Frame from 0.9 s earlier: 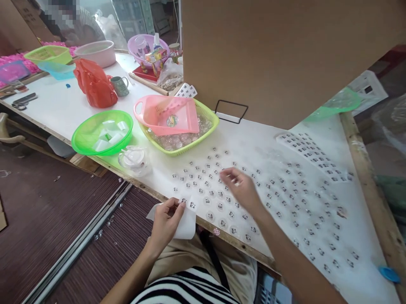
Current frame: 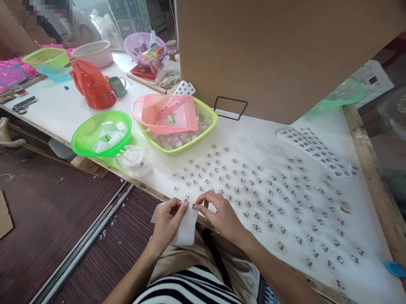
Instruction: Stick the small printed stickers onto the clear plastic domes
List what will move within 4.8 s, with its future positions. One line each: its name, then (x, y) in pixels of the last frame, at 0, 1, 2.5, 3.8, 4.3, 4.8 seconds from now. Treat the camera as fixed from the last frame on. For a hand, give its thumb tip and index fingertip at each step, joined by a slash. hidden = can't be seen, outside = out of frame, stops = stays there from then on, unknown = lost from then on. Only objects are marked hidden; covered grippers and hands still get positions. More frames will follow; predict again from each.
nearly empty white sticker backing sheet: (186, 226) (186, 225) (186, 228) (177, 226) (83, 147) (103, 137)
white strip of printed stickers: (155, 215) (156, 216) (156, 215) hidden (27, 177) (69, 184)
left hand: (188, 204)/(185, 215) (190, 204)/(186, 216) (191, 207)/(187, 218) (173, 206)/(170, 217) (65, 142)/(67, 142) unknown
right hand: (197, 206)/(197, 207) (198, 206)/(198, 208) (252, 159)/(255, 151) (247, 155)/(249, 152) (248, 158)/(250, 160) (249, 163)/(249, 162)

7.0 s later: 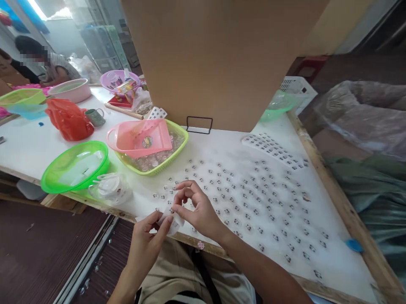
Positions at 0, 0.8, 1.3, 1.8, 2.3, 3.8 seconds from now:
white strip of printed stickers: (171, 222) (164, 229) (162, 229) (161, 227) (158, 229) (178, 231)
left hand: (172, 218)/(166, 233) (163, 223)/(161, 234) (159, 224)/(157, 236) (160, 221)/(158, 236) (154, 216)/(155, 226) (174, 222)/(169, 204)
right hand: (174, 206)/(178, 190) (212, 158)/(212, 151) (216, 149)/(215, 146) (217, 151)/(215, 152) (217, 151)/(217, 151) (181, 218)/(184, 222)

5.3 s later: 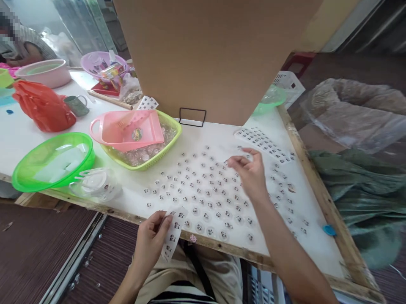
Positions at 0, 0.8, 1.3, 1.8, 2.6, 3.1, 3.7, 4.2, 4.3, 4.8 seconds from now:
white strip of printed stickers: (173, 236) (173, 238) (173, 237) (175, 237) (174, 239) (172, 247) (179, 233) (177, 235) (177, 235) (187, 231)
left hand: (173, 217)/(174, 223) (174, 220)/(175, 224) (173, 221)/(174, 225) (176, 220)/(176, 224) (177, 217)/(178, 224) (177, 215)/(178, 221) (180, 211)/(181, 211) (177, 209)/(177, 217) (178, 209)/(178, 218) (186, 212)/(184, 221)
right hand: (228, 163)/(242, 153) (230, 163)/(232, 153) (232, 163)/(238, 153) (233, 166)/(234, 158) (239, 167)/(241, 166) (234, 165)/(233, 166) (185, 210)/(188, 216) (192, 207)/(191, 210) (192, 203)/(192, 201) (188, 205)/(192, 184)

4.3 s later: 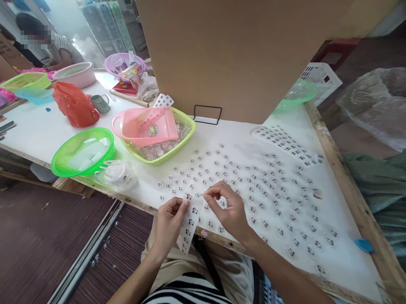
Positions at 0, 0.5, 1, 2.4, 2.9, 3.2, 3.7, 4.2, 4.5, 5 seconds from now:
white strip of printed stickers: (189, 225) (199, 223) (188, 226) (189, 223) (190, 221) (189, 225) (190, 225) (191, 220) (190, 222) (192, 217)
left hand: (191, 201)/(190, 211) (198, 205)/(195, 214) (191, 204)/(188, 215) (191, 204)/(189, 214) (189, 203)/(188, 213) (189, 205)/(186, 215) (190, 201)/(184, 215) (191, 202)/(189, 202) (189, 201)/(189, 206) (191, 199)/(189, 208)
right hand: (205, 196)/(204, 195) (200, 198)/(204, 178) (264, 149)/(279, 141) (253, 152)/(250, 154) (250, 155)/(250, 155) (250, 156)/(251, 157) (230, 169)/(227, 170) (196, 202)/(199, 208) (200, 202)/(201, 203) (205, 197)/(205, 197)

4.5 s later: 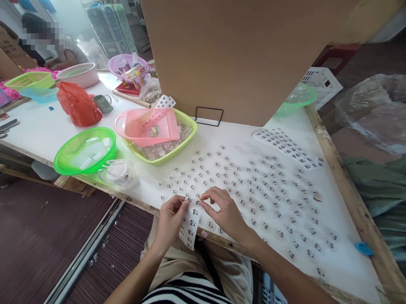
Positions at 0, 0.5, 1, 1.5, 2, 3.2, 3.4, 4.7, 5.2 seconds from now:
left hand: (191, 201)/(190, 206) (192, 199)/(190, 208) (197, 201)/(192, 212) (191, 201)/(188, 212) (189, 202)/(185, 213) (185, 202)/(183, 213) (185, 202)/(183, 212) (189, 199)/(188, 205) (187, 200)/(179, 214)
right hand: (201, 202)/(202, 203) (206, 197)/(206, 197) (201, 196)/(203, 179) (237, 160)/(246, 148) (248, 149)/(251, 141) (238, 146)/(238, 147) (237, 147)/(237, 147) (193, 199)/(198, 211) (197, 202)/(196, 202)

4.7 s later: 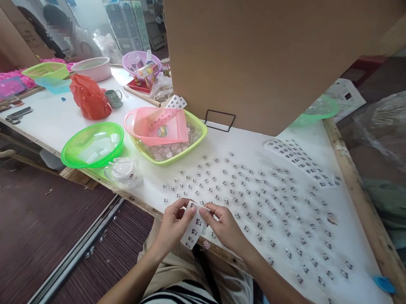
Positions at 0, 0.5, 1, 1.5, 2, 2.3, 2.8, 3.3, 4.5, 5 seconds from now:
white strip of printed stickers: (194, 225) (191, 238) (197, 240) (192, 239) (194, 231) (194, 231) (192, 232) (194, 232) (194, 233) (193, 237)
left hand: (196, 208)/(193, 213) (193, 208)/(183, 221) (200, 213)/(190, 225) (194, 216)/(183, 226) (193, 214)/(183, 224) stops
right hand: (200, 208)/(204, 221) (204, 212)/(203, 211) (202, 207)/(209, 187) (278, 157)/(287, 148) (274, 162)/(276, 152) (271, 162)/(273, 152) (268, 156)/(265, 157) (261, 160)/(262, 159) (259, 162)/(255, 162) (255, 161)/(255, 157)

